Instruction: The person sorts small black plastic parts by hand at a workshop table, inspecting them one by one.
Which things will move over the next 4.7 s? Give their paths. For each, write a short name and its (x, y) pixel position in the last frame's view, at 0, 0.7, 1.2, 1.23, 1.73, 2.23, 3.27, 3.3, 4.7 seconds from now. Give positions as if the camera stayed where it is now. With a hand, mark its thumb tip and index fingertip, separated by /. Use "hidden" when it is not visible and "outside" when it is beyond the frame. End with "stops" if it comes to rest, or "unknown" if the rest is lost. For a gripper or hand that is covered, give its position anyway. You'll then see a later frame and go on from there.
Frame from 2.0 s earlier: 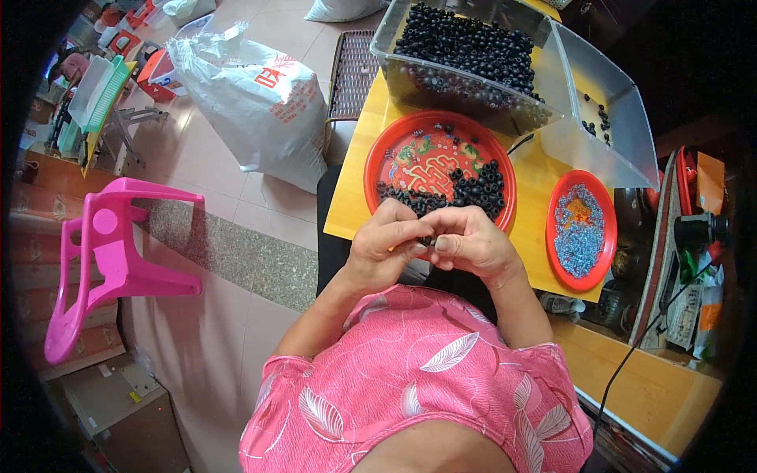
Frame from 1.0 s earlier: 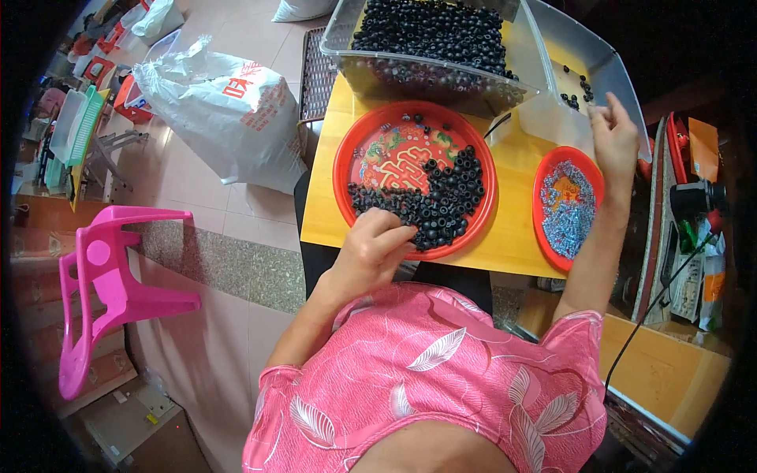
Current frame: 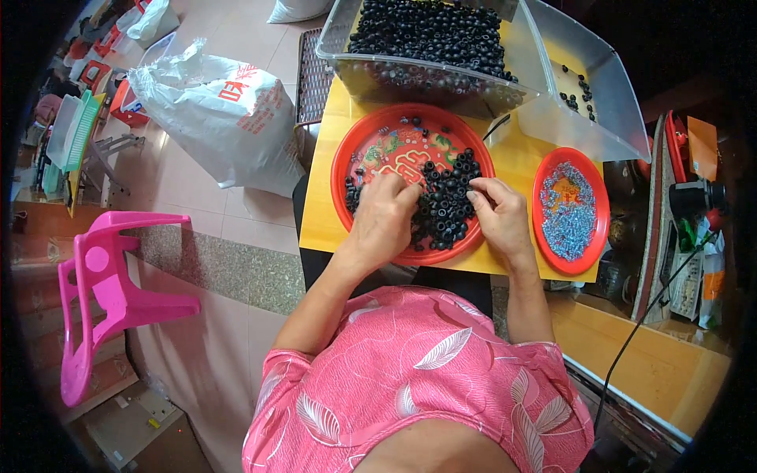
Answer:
small black plastic ring: hidden hidden (371, 207) (367, 206) (358, 207) (387, 222) (362, 219) (362, 218) (358, 213)
left hand: (410, 207)/(417, 195) (421, 178)/(429, 171) (365, 216)/(364, 206) (362, 216)/(361, 205) (352, 216)/(358, 198) (380, 230)/(381, 209) (353, 224)/(360, 208) stops
right hand: (473, 194)/(474, 184) (470, 197)/(471, 185) (431, 172)/(427, 163) (428, 169)/(424, 160) (420, 173)/(418, 169) (404, 226)/(397, 219) (386, 152)/(382, 145) (380, 150)/(376, 144) (392, 175)/(379, 167)

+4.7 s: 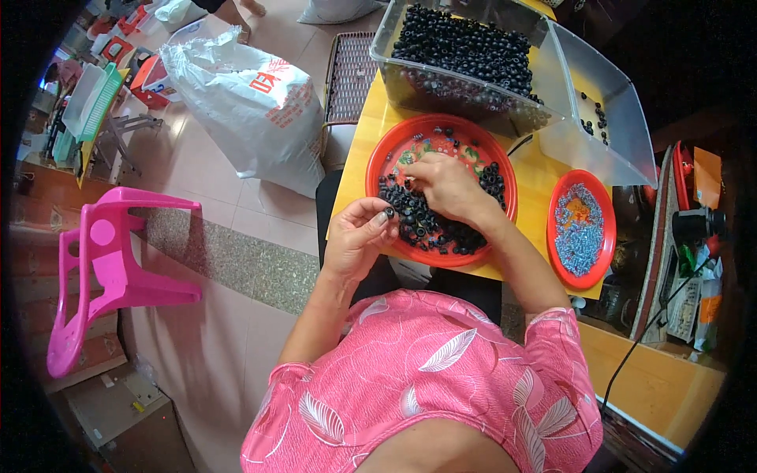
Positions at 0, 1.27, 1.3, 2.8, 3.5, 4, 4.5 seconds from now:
small black plastic ring: (389, 212) (427, 233) (428, 235) (442, 265) hidden hidden hidden
left hand: (384, 217)/(386, 206) (427, 242)/(427, 224) (427, 243)/(427, 226) (439, 270)/(446, 254) (438, 265)/(455, 248) (437, 215)/(439, 198) (450, 188)/(449, 181)
right hand: (421, 180)/(410, 171) (440, 232)/(439, 228) (440, 233)/(440, 229) (455, 266)/(431, 261) (438, 263)/(422, 266) (606, 138)/(610, 115) (492, 182)/(492, 172)

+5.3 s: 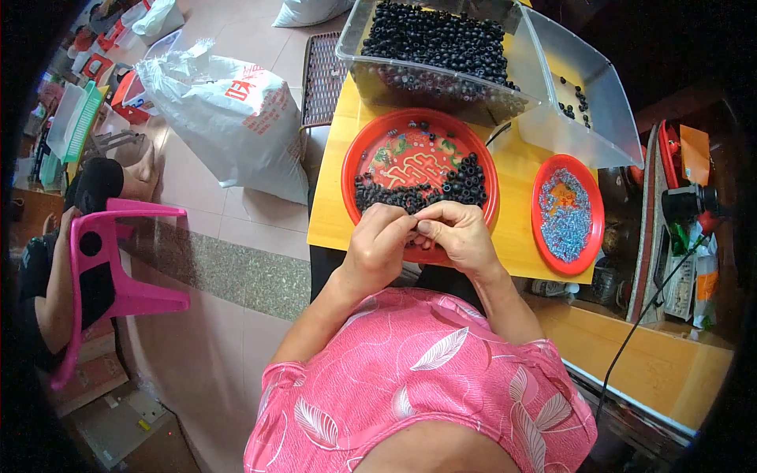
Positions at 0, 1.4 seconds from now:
small black plastic ring: (415, 226) (401, 209)
left hand: (408, 230)/(413, 222) (394, 213)/(399, 198)
right hand: (420, 223)/(415, 220) (416, 212)/(412, 201)

